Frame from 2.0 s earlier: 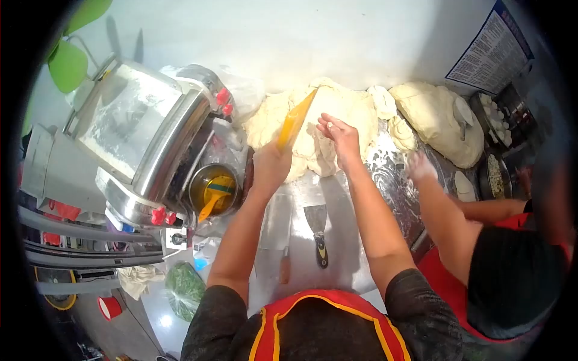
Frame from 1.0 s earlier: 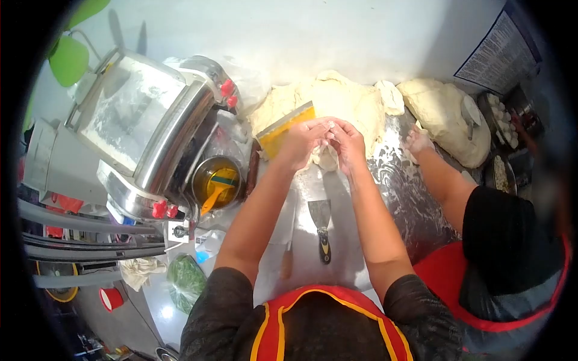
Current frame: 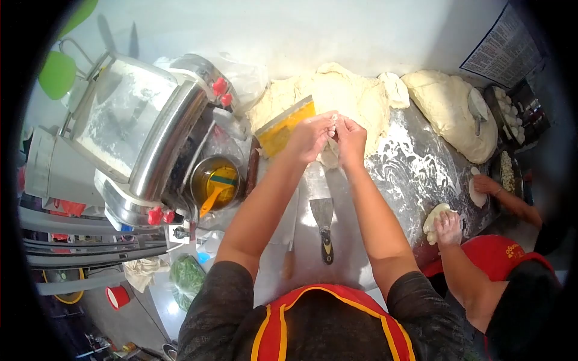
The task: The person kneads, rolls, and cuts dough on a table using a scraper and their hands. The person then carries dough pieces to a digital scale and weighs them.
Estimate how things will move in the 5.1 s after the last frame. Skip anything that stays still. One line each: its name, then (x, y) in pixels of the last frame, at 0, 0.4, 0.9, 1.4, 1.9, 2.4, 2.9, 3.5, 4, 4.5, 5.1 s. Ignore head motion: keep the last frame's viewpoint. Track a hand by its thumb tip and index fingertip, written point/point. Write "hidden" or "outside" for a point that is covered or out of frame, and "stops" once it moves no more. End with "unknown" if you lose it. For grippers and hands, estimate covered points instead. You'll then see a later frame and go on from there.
yellow dough scraper: (284, 126) (284, 126) (284, 126) (284, 126) (284, 126) (284, 126) (274, 109) (258, 162) (279, 205) (259, 248) (294, 275)
black-handled putty knife: (324, 229) (324, 229) (324, 229) (324, 229) (324, 229) (324, 229) (324, 229) (324, 229) (324, 229) (323, 228) (327, 250)
left hand: (329, 125)/(336, 117) (328, 124)/(336, 118) (328, 117)/(337, 117) (333, 115)/(340, 117) (336, 118)/(343, 116) (319, 100)/(310, 97) (266, 135)/(261, 119) (260, 180)/(253, 163) (265, 226)/(266, 207) (258, 262)/(254, 249) (286, 279)/(284, 268)
right hand: (337, 118)/(331, 119) (338, 119)/(335, 117) (337, 121)/(337, 117) (339, 119)/(335, 119) (342, 119)/(336, 121) (355, 120)/(350, 116) (338, 92)/(353, 72) (311, 110)/(317, 91) (341, 147)/(348, 135) (320, 253)/(332, 239) (311, 285)/(302, 269)

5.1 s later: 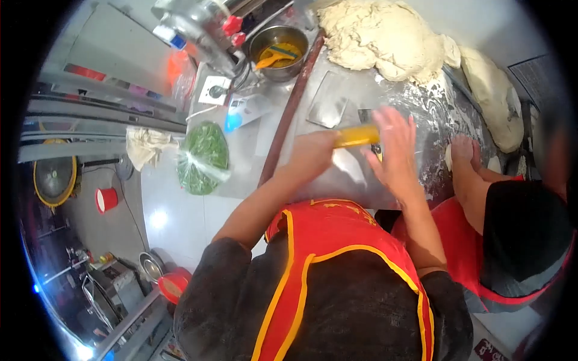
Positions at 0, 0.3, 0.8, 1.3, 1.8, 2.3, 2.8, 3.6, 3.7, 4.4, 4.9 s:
yellow dough scraper: (356, 136) (364, 142) (364, 122) (367, 80) (395, 41) (420, 58) (355, 90) (355, 99) (333, 119) (338, 75) (340, 60)
wooden-handled cleaver: (329, 106) (328, 107) (328, 103) (365, 63) (368, 58) (342, 85) (314, 136) (341, 107) (346, 101) (348, 114) (349, 112)
left hand: (336, 148)/(336, 137) (340, 158)/(332, 138) (338, 141)/(336, 138) (352, 96)/(345, 92) (350, 62)/(345, 60) (329, 111)/(324, 110) (303, 182)/(300, 177) (346, 148)/(343, 143) (356, 142)/(353, 138) (359, 143)/(348, 143) (356, 148)/(350, 149)
right hand: (376, 146)/(380, 116) (388, 162)/(385, 150) (380, 144)/(382, 131) (392, 99)/(389, 90) (410, 53)/(412, 44) (423, 79)/(430, 71) (362, 101)/(359, 95) (369, 119)/(366, 102) (353, 136)/(350, 120) (353, 89)/(350, 82) (354, 74)/(356, 68)

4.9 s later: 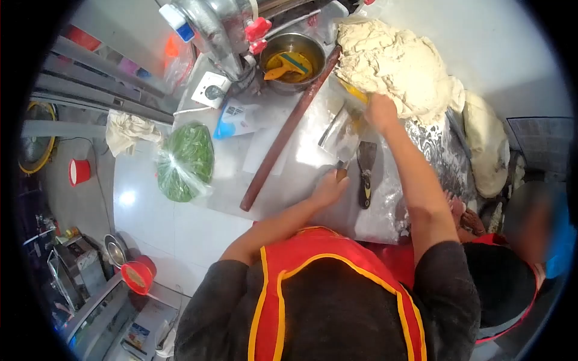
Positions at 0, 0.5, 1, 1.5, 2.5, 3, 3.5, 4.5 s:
yellow dough scraper: (357, 93) (343, 137) (364, 97) (356, 152) (345, 147) (355, 95) (363, 124) (356, 113)
wooden-handled cleaver: (344, 137) (352, 123) (344, 132) (371, 117) (349, 126) (332, 133) (326, 144) (305, 155)
left hand: (346, 179)/(340, 178) (352, 179)/(341, 176) (341, 166)/(348, 171) (358, 160)/(356, 155) (331, 170)/(325, 166) (328, 179)/(321, 172) (312, 186)/(303, 178) (282, 201)/(277, 195)
right hand: (365, 107)/(367, 101) (352, 149)/(348, 135) (377, 111)/(373, 102) (379, 172)/(372, 155) (350, 162)/(353, 152) (365, 103)/(364, 103) (373, 141)/(370, 126) (368, 127)/(364, 115)

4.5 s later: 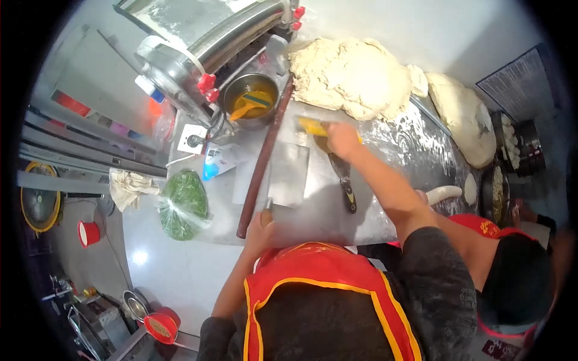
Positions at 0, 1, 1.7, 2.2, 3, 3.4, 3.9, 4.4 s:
yellow dough scraper: (320, 128) (330, 108) (345, 162) stops
wooden-handled cleaver: (286, 179) (283, 176) (284, 168) (291, 163) stops
large rough dough mass: (350, 78) (350, 78) (350, 78) (343, 79) (339, 88) (344, 87) (348, 90) (352, 86)
left hand: (273, 223)/(267, 219) (276, 215)/(271, 212) (276, 206)/(270, 203) (327, 62)/(319, 53) (339, 43)/(330, 47) (338, 47)/(331, 41) (360, 48)/(354, 48) (340, 32)/(337, 38)
right hand: (331, 137)/(325, 127) (338, 111)/(337, 109) (357, 147)/(358, 137) (386, 52)/(388, 48) (364, 48)/(361, 53) (374, 49)/(372, 45) (378, 54)/(377, 63) (408, 58)/(407, 59)

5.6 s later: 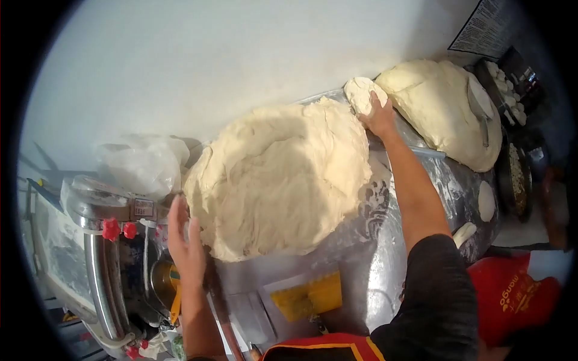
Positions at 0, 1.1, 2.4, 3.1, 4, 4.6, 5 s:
yellow dough scraper: (305, 293) (301, 283) (233, 177) stops
small dough piece: (365, 95) (348, 328) (346, 316) (350, 313) (321, 330) (322, 302) (320, 309)
left hand: (193, 219)/(177, 198) (321, 328)/(316, 312) (319, 295)/(317, 282) (354, 295)/(355, 284) (318, 328)/(310, 325) (321, 282)/(319, 275) (301, 314)/(296, 306)
right hand: (366, 114)/(376, 94) (364, 339)/(379, 327) (348, 289)/(351, 282) (363, 292)/(369, 285) (331, 339)/(333, 331) (332, 283)/(334, 275) (340, 286)/(346, 276)

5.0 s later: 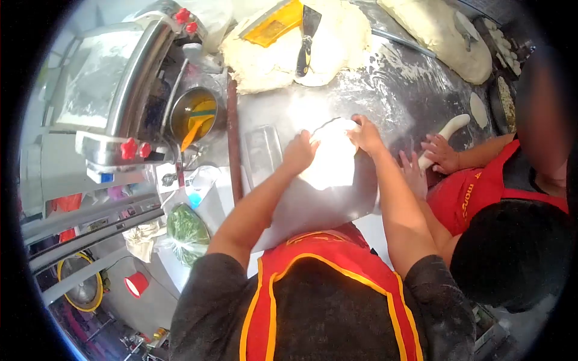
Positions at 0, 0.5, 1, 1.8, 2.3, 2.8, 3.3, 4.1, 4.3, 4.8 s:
wooden-handled cleaver: (262, 158) (262, 158) (262, 158) (262, 158) (262, 158) (262, 158) (262, 158) (262, 158) (262, 158) (267, 169)
small dough piece: (332, 149) (327, 159) (326, 143) (331, 134) (330, 157) (334, 166) (332, 157) (373, 85) (396, 16) (377, 12)
left hand: (316, 139)/(310, 138) (332, 159)/(328, 149) (328, 108)/(323, 106) (330, 103)/(323, 101) (328, 162)/(322, 147) (331, 142)/(326, 143) (328, 136)/(322, 127) (327, 115)/(315, 89) (294, 157)/(285, 139) (269, 209)/(252, 204)
right hand: (351, 128)/(356, 122) (326, 160)/(325, 146) (328, 107)/(332, 103) (338, 99)/(341, 102) (329, 159)/(333, 147) (350, 135)/(346, 144) (346, 135)/(350, 131) (385, 92)/(372, 76) (401, 24)/(396, 19) (362, 19)/(375, 12)

